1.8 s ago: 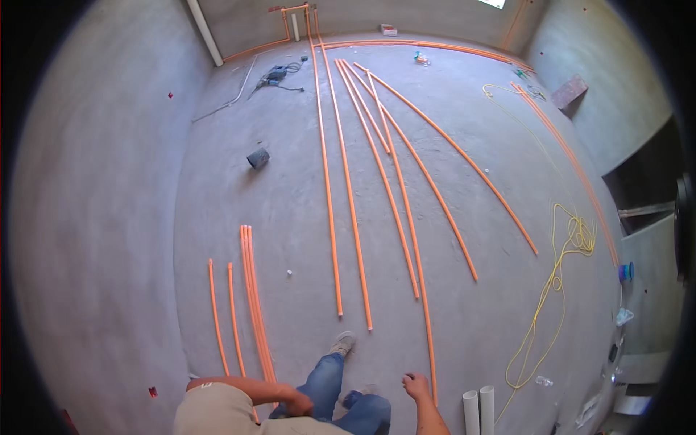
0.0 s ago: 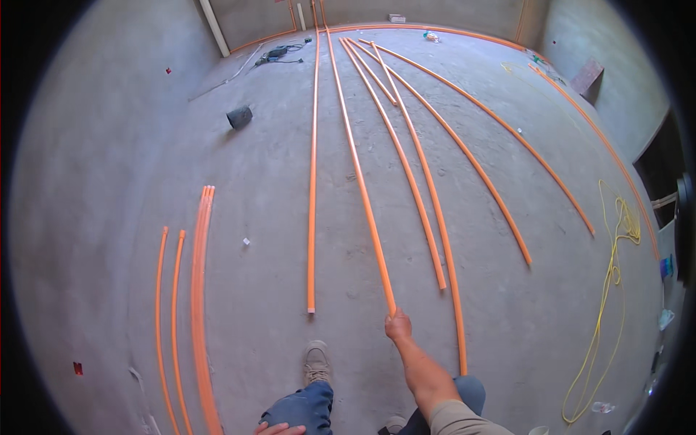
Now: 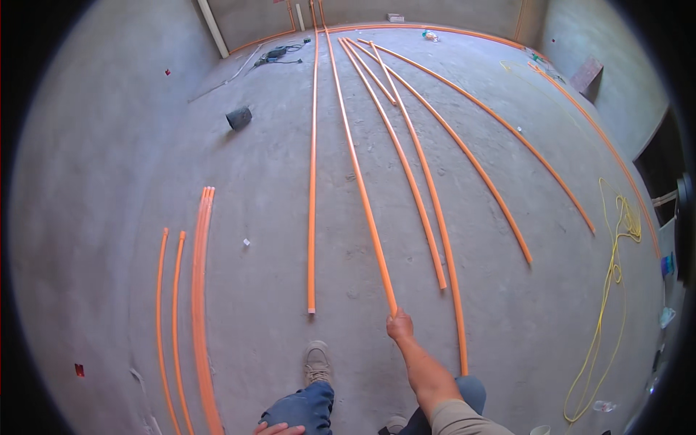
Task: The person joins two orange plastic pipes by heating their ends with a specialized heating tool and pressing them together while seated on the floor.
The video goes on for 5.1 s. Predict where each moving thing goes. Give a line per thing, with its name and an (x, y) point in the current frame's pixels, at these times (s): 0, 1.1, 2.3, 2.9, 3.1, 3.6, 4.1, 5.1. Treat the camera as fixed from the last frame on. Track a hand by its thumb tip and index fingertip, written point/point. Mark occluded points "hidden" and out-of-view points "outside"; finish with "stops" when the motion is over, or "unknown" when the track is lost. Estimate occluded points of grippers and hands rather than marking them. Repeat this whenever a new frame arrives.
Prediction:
long orange plastic pipe: (357, 165) (365, 167) (367, 169) stops
long orange plastic pipe with white tip: (313, 165) (313, 165) (313, 165) (292, 165) (293, 164) (318, 161) (329, 163) (331, 166)
left hand: outside outside outside outside/(288, 431) outside/(284, 428) outside/(292, 427) outside/(294, 431) outside
right hand: (387, 312)/(394, 310) (395, 310)/(402, 310) (395, 322)/(406, 317) (313, 304)/(329, 301) (313, 303)/(326, 299) (352, 290)/(359, 290) (354, 291)/(363, 292) (355, 302)/(366, 295)

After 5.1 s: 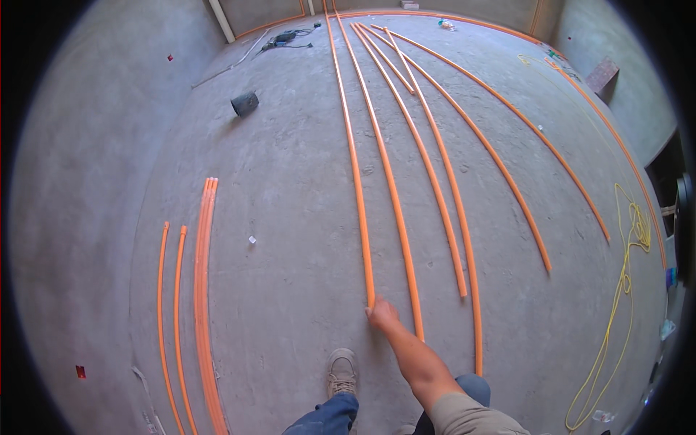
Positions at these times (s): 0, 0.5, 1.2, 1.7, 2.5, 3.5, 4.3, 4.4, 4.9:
long orange plastic pipe: (388, 170) (387, 164) (390, 172) (391, 178) (387, 170) (387, 170) (387, 162) (372, 149) (372, 149)
long orange plastic pipe with white tip: (356, 165) (375, 178) (375, 178) (375, 178) (353, 172) (355, 173) (350, 156) stops
left hand: outside outside outside outside outside outside outside outside/(352, 425) outside
right hand: (369, 307)/(381, 300) (411, 322)/(421, 315) (414, 330)/(418, 322) (412, 328)/(419, 319) (365, 314)/(376, 305) (371, 311)/(382, 299) (406, 322)/(420, 313) (400, 323)/(415, 312) outside/(470, 420)

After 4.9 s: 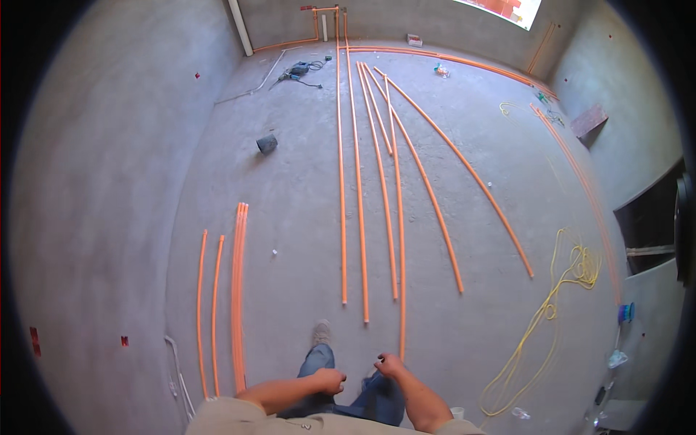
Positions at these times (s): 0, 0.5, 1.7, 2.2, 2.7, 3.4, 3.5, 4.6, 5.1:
left hand: (339, 384)/(341, 376) (359, 380)/(356, 373) (317, 336)/(315, 330) (316, 333)/(314, 329) (316, 333)/(314, 328) (324, 330)/(322, 328) (328, 319)/(325, 317) (319, 247)/(316, 249) (287, 206)/(286, 210)
right hand: (374, 361)/(379, 355) (471, 384)/(474, 382) (435, 322)/(439, 316) (434, 310)/(438, 305) (439, 320)/(443, 317) (438, 310)/(442, 306) (440, 298)/(443, 296) (439, 246)/(441, 246) (415, 203)/(420, 205)

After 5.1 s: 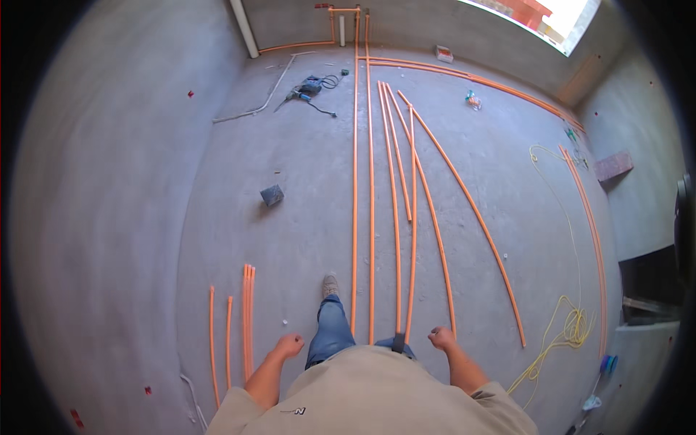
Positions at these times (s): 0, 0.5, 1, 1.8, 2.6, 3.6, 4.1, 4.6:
left hand: (303, 337)/(300, 334) (310, 226)/(310, 223) (318, 213)/(315, 214) (279, 120)/(278, 123) (303, 58)/(301, 62) (344, 20)/(342, 23) (359, 8)/(358, 11) (346, 12)/(345, 15)
right hand: (428, 334)/(433, 331) (425, 314)/(428, 314) (442, 259)/(446, 261) (390, 147)/(394, 152) (382, 75)/(383, 79) (415, 43)/(416, 46) (412, 32)/(413, 34) (380, 24)/(379, 25)

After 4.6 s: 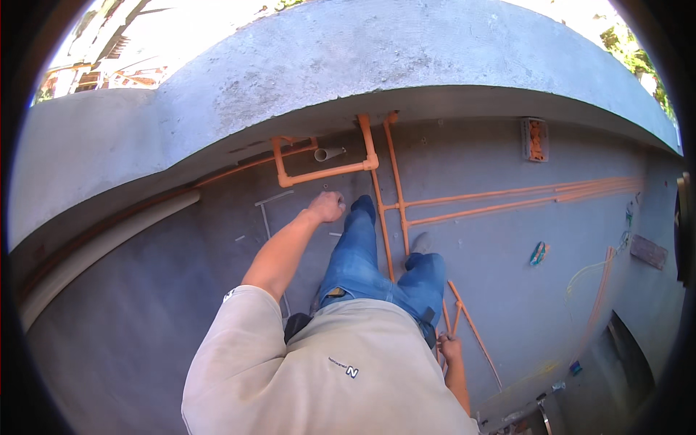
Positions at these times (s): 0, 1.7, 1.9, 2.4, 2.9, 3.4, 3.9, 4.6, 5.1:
left hand: (342, 203)/(341, 197) (329, 177)/(331, 177) (329, 178)/(330, 176) (338, 183)/(336, 182) (345, 184)/(341, 177) (361, 216)/(360, 208) (327, 241)/(327, 231) (367, 240)/(370, 230) (344, 202)/(343, 195)
right hand: (443, 332)/(440, 332) (451, 288)/(452, 285) (452, 287)/(453, 285) (437, 295)/(438, 294) (422, 305)/(422, 303) (396, 320)/(397, 317) (370, 320)/(370, 318) (362, 320)/(360, 318) (341, 318)/(340, 316)

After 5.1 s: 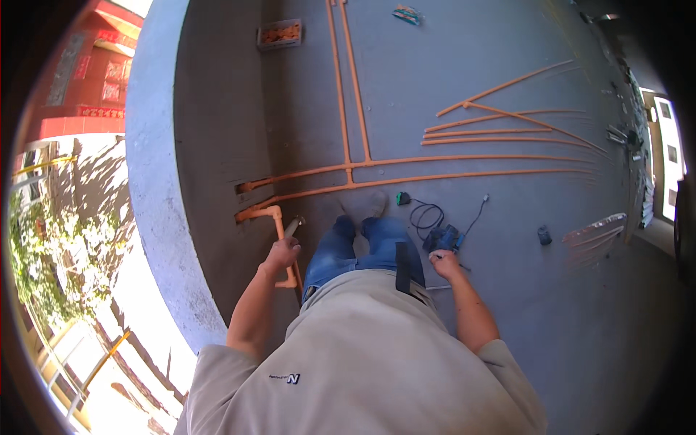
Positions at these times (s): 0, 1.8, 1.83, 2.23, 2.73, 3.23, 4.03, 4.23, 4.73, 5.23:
left hand: (299, 244)/(298, 241) (405, 71)/(403, 73) (412, 63)/(411, 65) (390, 16)/(387, 19) outside outside outside outside outside outside
right hand: (430, 254)/(430, 254) (481, 180)/(480, 182) (484, 170)/(482, 171) (484, 83)/(480, 82) (487, 11)/(487, 14) outside outside outside outside outside

